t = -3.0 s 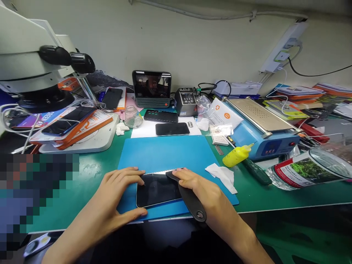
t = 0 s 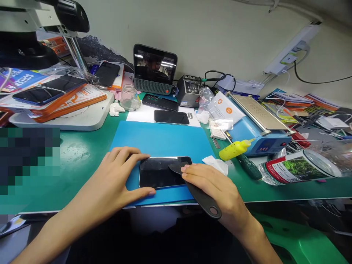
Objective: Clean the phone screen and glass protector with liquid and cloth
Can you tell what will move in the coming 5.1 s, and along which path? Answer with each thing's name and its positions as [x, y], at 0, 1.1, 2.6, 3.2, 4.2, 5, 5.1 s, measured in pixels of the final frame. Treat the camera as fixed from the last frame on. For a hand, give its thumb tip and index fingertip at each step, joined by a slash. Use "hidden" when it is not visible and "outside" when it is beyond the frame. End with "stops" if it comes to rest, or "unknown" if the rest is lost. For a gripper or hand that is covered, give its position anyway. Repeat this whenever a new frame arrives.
black plastic scraper: [195, 191] [192, 192] [168, 191] [166, 185] [172, 182] [163, 182] [165, 186]
left hand: [153, 186]/[149, 157] [154, 186]/[149, 157] [151, 184]/[147, 156] [149, 183]/[146, 156] [143, 168]/[140, 165] [134, 161]/[135, 165] [132, 159]/[133, 163]
right hand: [195, 181]/[180, 175] [187, 183]/[171, 179] [161, 180]/[150, 174] [163, 179]/[151, 174] [171, 173]/[155, 170] [164, 175]/[148, 173] [162, 176]/[146, 174]

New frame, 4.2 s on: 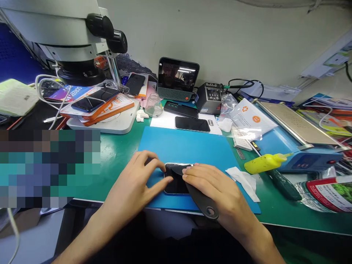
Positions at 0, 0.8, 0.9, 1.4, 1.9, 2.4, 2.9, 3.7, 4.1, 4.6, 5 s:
black smartphone with silver edge: [188, 180] [189, 179] [189, 179] [189, 179] [181, 171] [180, 152] [182, 173] [179, 169] stops
black plastic scraper: [195, 192] [187, 192] [189, 196] [240, 147] [213, 151] stops
left hand: [167, 175]/[164, 172] [160, 167]/[160, 171] [158, 165]/[158, 169] [171, 184]/[171, 162] [174, 180]/[168, 150] [189, 143]/[190, 140] [193, 170]/[195, 158] [168, 181]/[166, 157] [167, 180]/[166, 155] [167, 180]/[166, 154] [158, 182]/[162, 148]
right hand: [197, 184]/[181, 179] [190, 185]/[175, 181] [188, 185]/[173, 182] [238, 150]/[253, 132] [224, 155]/[219, 144] [220, 158]/[212, 151] [219, 162]/[208, 151] [222, 173]/[204, 169] [213, 187]/[194, 176] [221, 185]/[203, 174] [181, 178]/[172, 170]

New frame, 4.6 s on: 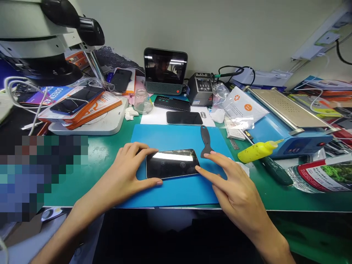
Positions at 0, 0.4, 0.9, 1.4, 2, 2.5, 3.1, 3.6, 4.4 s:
clear glass screen protector: hidden hidden hidden hidden hidden hidden [176, 159] [175, 160] [170, 142]
left hand: [160, 177]/[158, 150] [151, 180]/[152, 146] [147, 176]/[149, 141] [145, 176]/[150, 142] [146, 175]/[150, 142] [146, 175]/[150, 147] [145, 175]/[144, 161] [146, 174]/[148, 166] [150, 174]/[144, 137]
right hand: [215, 177]/[196, 168] [172, 175]/[163, 167] [153, 177]/[150, 171] [155, 180]/[148, 170] [155, 179]/[148, 169] [155, 180]/[147, 169] [155, 179]/[147, 170] [157, 170]/[150, 162] [156, 130]/[156, 137]

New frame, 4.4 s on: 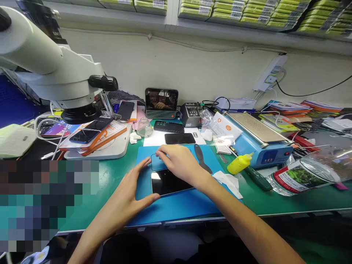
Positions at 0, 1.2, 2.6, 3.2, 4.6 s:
yellow squeeze bottle: [239, 164] [239, 164] [207, 191] [217, 201] [237, 163]
left hand: [155, 191]/[148, 159] [158, 194]/[154, 168] [157, 194]/[153, 165] [157, 195]/[153, 165] [156, 195]/[151, 169]
right hand: [157, 152]/[158, 157] [242, 173]/[252, 159] [210, 198]/[200, 181] [219, 210]/[210, 189] [232, 185]/[233, 177]

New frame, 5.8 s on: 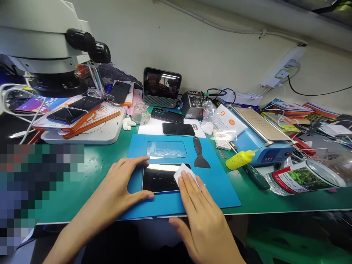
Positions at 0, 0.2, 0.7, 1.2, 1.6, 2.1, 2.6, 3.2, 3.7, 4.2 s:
white cleaning cloth: [184, 175] [166, 170] [149, 171] [145, 168] [153, 183] [168, 163] [167, 182] [182, 165] [161, 182] [202, 262]
left hand: [151, 188]/[147, 159] [150, 187]/[147, 158] [146, 188]/[150, 155] [138, 187]/[146, 150] [125, 171]/[135, 147] [127, 171]/[137, 150] [128, 169]/[138, 150] [130, 168]/[140, 153] [131, 168]/[139, 155] [114, 184]/[123, 185]
right hand: [166, 212]/[174, 175] [151, 215]/[160, 176] [135, 213]/[145, 174] [131, 208]/[139, 173] [145, 224]/[144, 189] [147, 190]/[158, 164] [169, 205]/[161, 185] [179, 185]/[178, 165] [163, 205]/[150, 187] [206, 237]/[191, 259]

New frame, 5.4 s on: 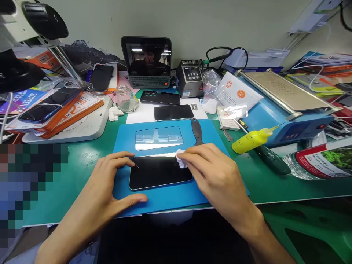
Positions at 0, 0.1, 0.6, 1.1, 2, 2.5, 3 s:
white cleaning cloth: [181, 158] [173, 159] [181, 153] [187, 175] [162, 177] [159, 179] [220, 160]
left hand: [144, 191]/[133, 164] [144, 189]/[133, 165] [144, 184]/[132, 164] [143, 185]/[131, 165] [131, 184]/[130, 164] [110, 176]/[123, 160] [137, 147]/[140, 129]
right hand: [185, 158]/[176, 158] [179, 157]/[169, 157] [189, 156]/[178, 156] [199, 182]/[186, 175] [169, 189]/[157, 183] [169, 187]/[153, 185] [240, 165]/[233, 145]

